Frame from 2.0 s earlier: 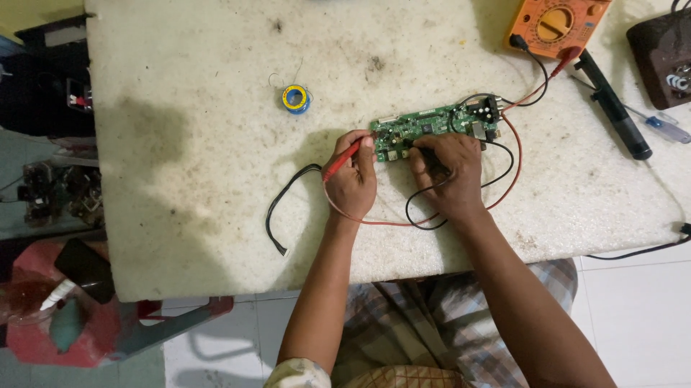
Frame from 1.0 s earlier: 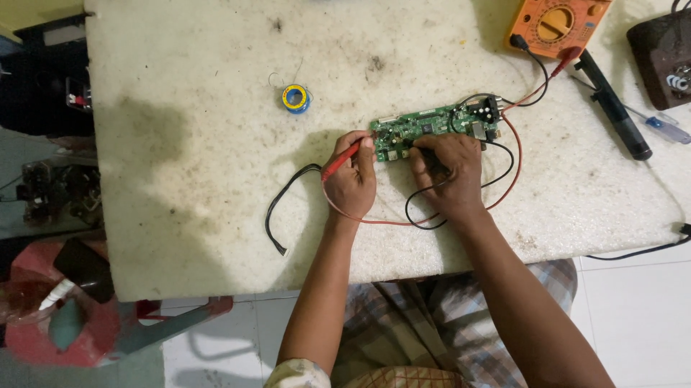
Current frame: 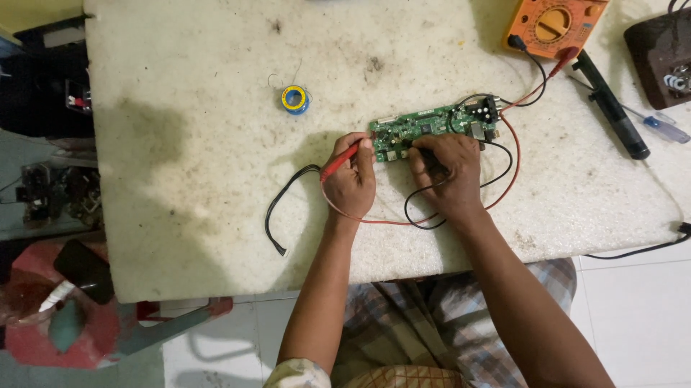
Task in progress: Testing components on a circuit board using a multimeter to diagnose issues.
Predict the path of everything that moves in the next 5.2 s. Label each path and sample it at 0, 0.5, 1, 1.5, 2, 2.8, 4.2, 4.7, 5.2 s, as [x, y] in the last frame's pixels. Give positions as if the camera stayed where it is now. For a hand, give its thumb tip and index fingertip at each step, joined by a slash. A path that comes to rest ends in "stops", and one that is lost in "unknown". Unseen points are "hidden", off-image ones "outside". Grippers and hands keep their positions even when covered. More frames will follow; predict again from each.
narrow green circuit board: [433, 128] [433, 128] [433, 128] [433, 128] [433, 128] [439, 139] [423, 114] [436, 121] [392, 103]
red multimeter probe: [341, 160] [340, 160] [339, 160] [339, 160] [338, 160] [374, 177] [366, 181] [414, 145] [389, 139]
black multimeter probe: [431, 161] [430, 161] [430, 161] [430, 161] [430, 160] [466, 156] [602, 179] hidden hidden
left hand: [366, 141]/[368, 138] [366, 142]/[368, 139] [366, 143]/[368, 140] [365, 143]/[367, 139] [365, 142]/[366, 140] [403, 177]/[404, 176] [388, 164]/[395, 158] [419, 147]/[409, 147] [386, 119]/[377, 132]
right hand: [412, 151]/[413, 146] [412, 152]/[413, 145] [410, 152]/[412, 146] [411, 153]/[413, 147] [412, 152]/[413, 146] [458, 167]/[446, 144] [604, 171]/[591, 172] unknown

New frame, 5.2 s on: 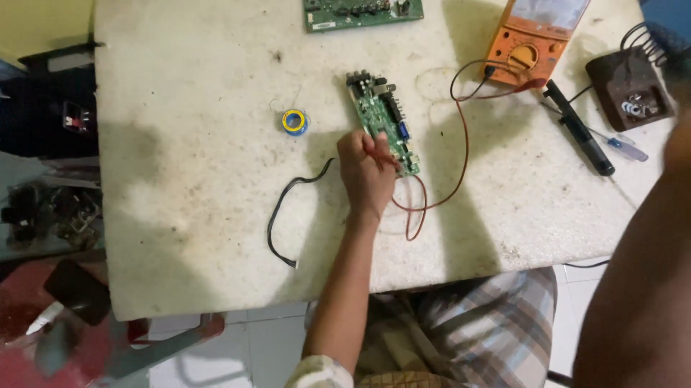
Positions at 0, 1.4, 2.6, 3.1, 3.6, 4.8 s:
narrow green circuit board: [383, 124] [387, 109] [399, 144] [396, 130] stops
red multimeter probe: [381, 156] [376, 174] [384, 183] [354, 172] [346, 179] [367, 199]
black multimeter probe: hidden [438, 190] [444, 214] [454, 176] [447, 150] [444, 153]
left hand: [378, 138]/[370, 150] [376, 157]/[368, 168] [397, 202]/[377, 171] [370, 156]/[362, 155] [366, 155]/[375, 145] [386, 181]/[382, 165]

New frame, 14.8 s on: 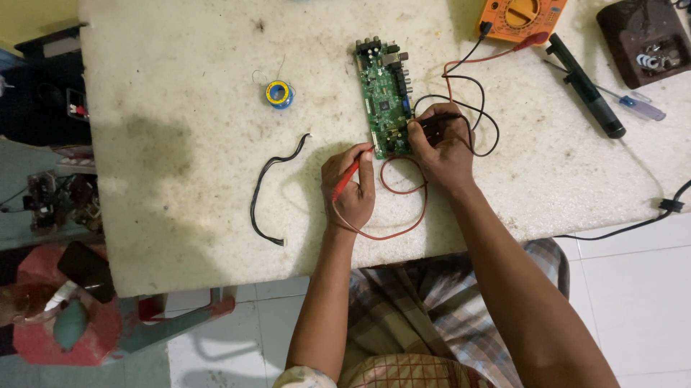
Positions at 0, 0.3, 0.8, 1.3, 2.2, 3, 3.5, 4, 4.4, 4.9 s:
red multimeter probe: [347, 177] [346, 177] [346, 177] [345, 178] [346, 176] [343, 177] [343, 177] [343, 177] [338, 175] [336, 125]
left hand: [369, 153]/[371, 146] [369, 152]/[371, 146] [367, 153]/[371, 147] [368, 152]/[371, 146] [368, 153]/[372, 148] [367, 153]/[372, 148] [367, 153]/[371, 149] [366, 154]/[372, 149] [363, 152]/[369, 148] [358, 102]/[359, 96]

